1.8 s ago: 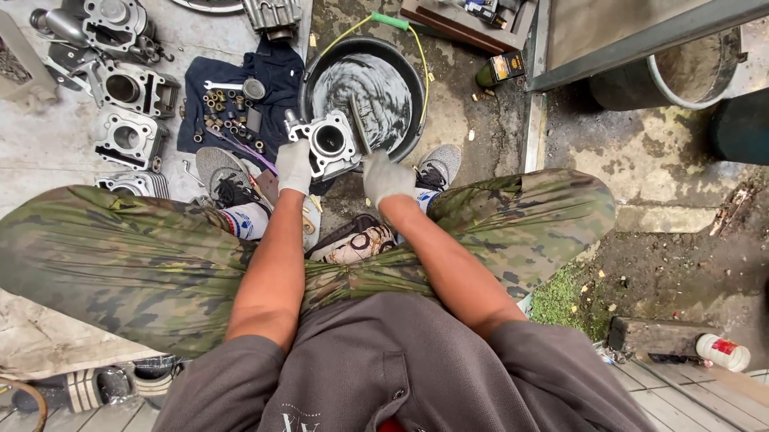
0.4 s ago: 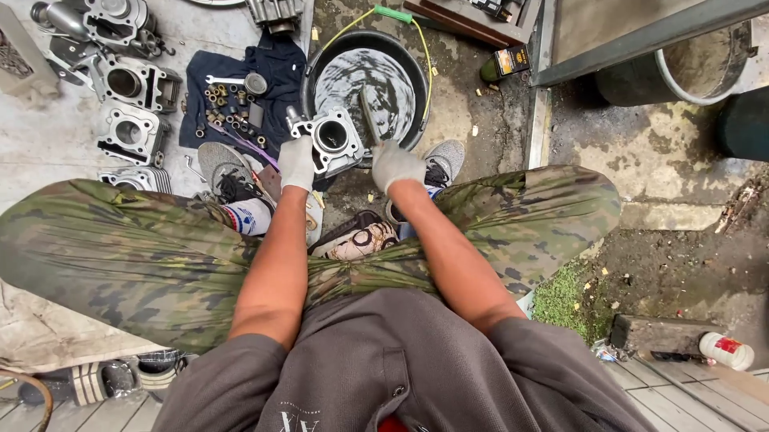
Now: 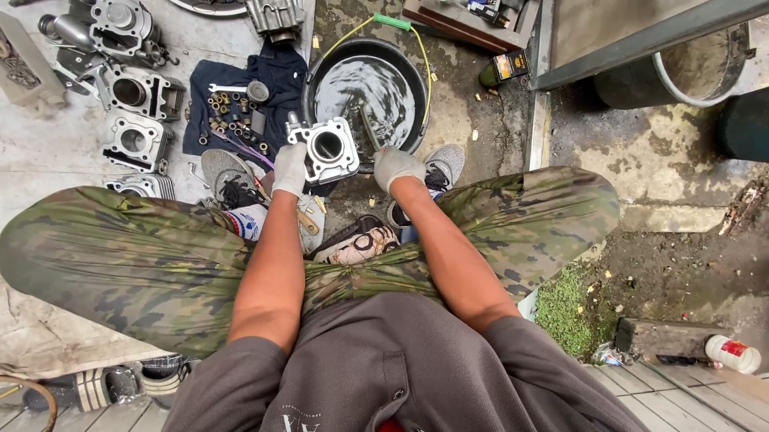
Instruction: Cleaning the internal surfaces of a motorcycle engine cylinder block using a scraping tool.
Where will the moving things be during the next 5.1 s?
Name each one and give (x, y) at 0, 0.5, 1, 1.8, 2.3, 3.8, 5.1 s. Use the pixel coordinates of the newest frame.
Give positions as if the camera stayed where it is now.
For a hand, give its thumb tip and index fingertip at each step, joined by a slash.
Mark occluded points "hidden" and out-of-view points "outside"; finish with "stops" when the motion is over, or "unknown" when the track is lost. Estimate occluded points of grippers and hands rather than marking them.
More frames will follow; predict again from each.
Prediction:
long wire brush: (369, 130) (354, 124) (354, 143) (346, 137) (345, 114) (355, 126) (354, 133)
right hand: (380, 153)/(389, 166) (363, 169)/(372, 176) (365, 180)/(373, 188) (365, 174)/(372, 180) (361, 165)/(369, 168) (368, 161)/(378, 169) (364, 167)/(374, 177)

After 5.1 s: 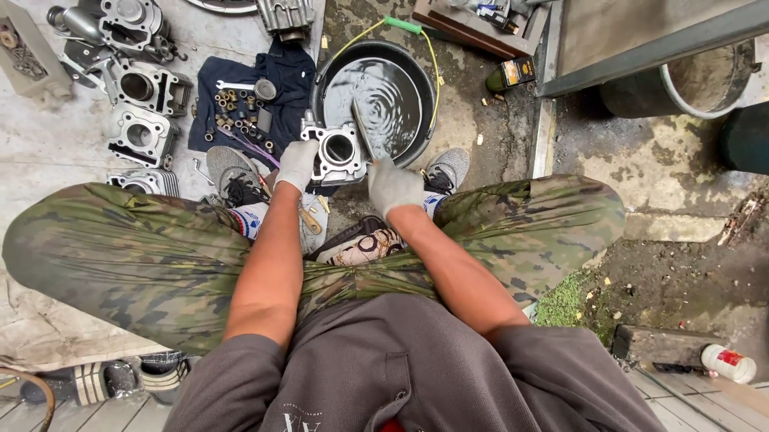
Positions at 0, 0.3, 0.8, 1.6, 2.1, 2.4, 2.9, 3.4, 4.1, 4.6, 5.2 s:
silver engine cylinder block: (336, 152) (338, 149) (341, 145) stops

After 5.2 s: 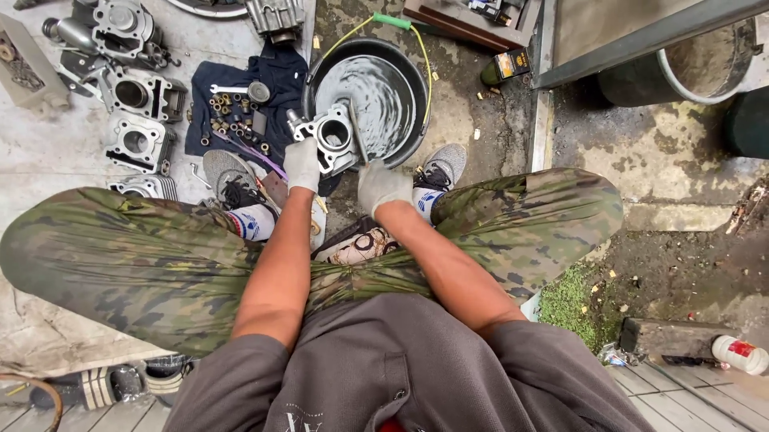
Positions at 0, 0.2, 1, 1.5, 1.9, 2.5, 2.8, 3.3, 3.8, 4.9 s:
silver engine cylinder block: (334, 140) (336, 138) (332, 142) (336, 137) (338, 136) (337, 134) (336, 136) (335, 140) (317, 151) (320, 148)
long wire brush: (358, 132) (360, 126) (357, 140) (361, 120) (363, 121) (363, 120) (362, 132) (364, 118) (351, 144) (349, 139)
left hand: (314, 146)/(314, 149) (316, 147)/(316, 151) (315, 144)/(314, 149) (316, 145)/(315, 148) (316, 144)/(314, 148) (316, 144)/(315, 147) (319, 144)/(314, 148) (316, 149)/(313, 152) (298, 148)/(300, 158) (298, 149)/(304, 159)
right hand: (364, 168)/(374, 176) (366, 163)/(376, 173) (364, 175)/(373, 184) (368, 161)/(376, 170) (368, 159)/(378, 168) (369, 165)/(378, 175) (368, 171)/(376, 180) (376, 153)/(385, 166) (363, 183)/(371, 191) (361, 182)/(367, 186)

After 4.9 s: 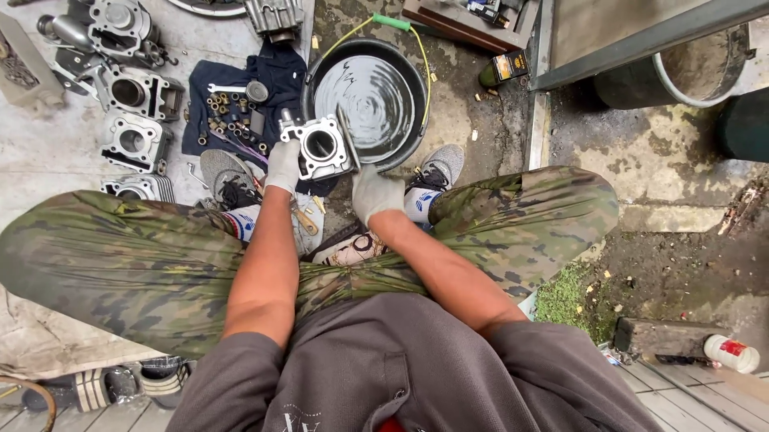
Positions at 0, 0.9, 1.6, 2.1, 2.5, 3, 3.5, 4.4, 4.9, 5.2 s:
long wire brush: (348, 139) (349, 127) (352, 122) (351, 143) (353, 137) (347, 114) (349, 140) (342, 109) (350, 113) (352, 115)
right hand: (360, 182)/(365, 186) (362, 177)/(366, 179) (363, 174)/(368, 178) (361, 185)/(366, 189) (364, 182)/(369, 184) (354, 169)/(363, 167) (363, 182)/(369, 181) (354, 157)/(363, 162) (363, 154)/(372, 160) (364, 154)/(374, 163)

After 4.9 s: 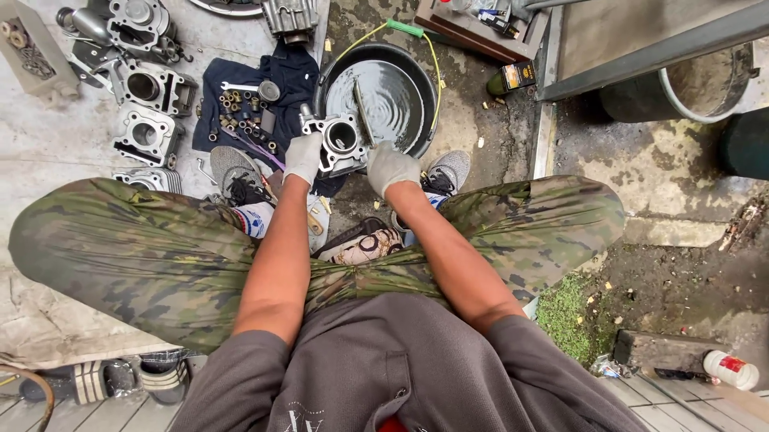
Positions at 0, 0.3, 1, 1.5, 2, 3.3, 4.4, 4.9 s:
long wire brush: (363, 115) (365, 117) (348, 109) (351, 110) (359, 135) (360, 109) (344, 117) (326, 95)
right hand: (373, 156)/(382, 162) (376, 155)/(384, 164) (368, 143)/(381, 154) (371, 149)/(380, 159) (374, 173)/(379, 178) (372, 154)/(380, 162) (370, 142)/(382, 149) (347, 128)/(359, 138)

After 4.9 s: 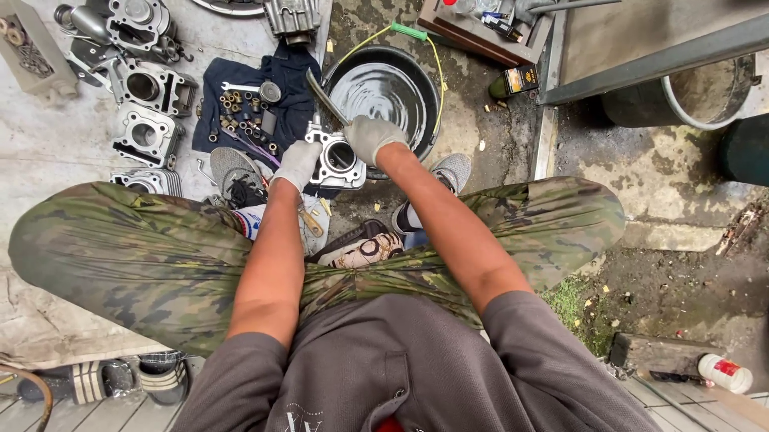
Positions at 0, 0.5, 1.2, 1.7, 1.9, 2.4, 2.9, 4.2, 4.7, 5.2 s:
silver engine cylinder block: (339, 160) (339, 162) (342, 164) (339, 152) (336, 148) (355, 152) stops
long wire brush: (328, 100) (336, 111) (351, 122) (371, 134) (365, 146) (385, 153) (390, 140) (390, 149) (387, 145) (390, 155)
left hand: (317, 152)/(319, 162) (320, 155)/(320, 162) (321, 154)/(321, 162) (320, 155)/(325, 164) (322, 152)/(325, 161) (350, 163)/(343, 173) (357, 163)/(350, 174) (360, 164)/(358, 170) stops
right hand: (349, 133)/(361, 142) (356, 147)/(366, 151) (367, 162)/(378, 167) (389, 174)/(395, 184) (378, 179)/(388, 193) (390, 186)/(397, 203) (398, 185)/(399, 194) (393, 188)/(401, 198) (394, 182)/(400, 192) (393, 190)/(401, 199)

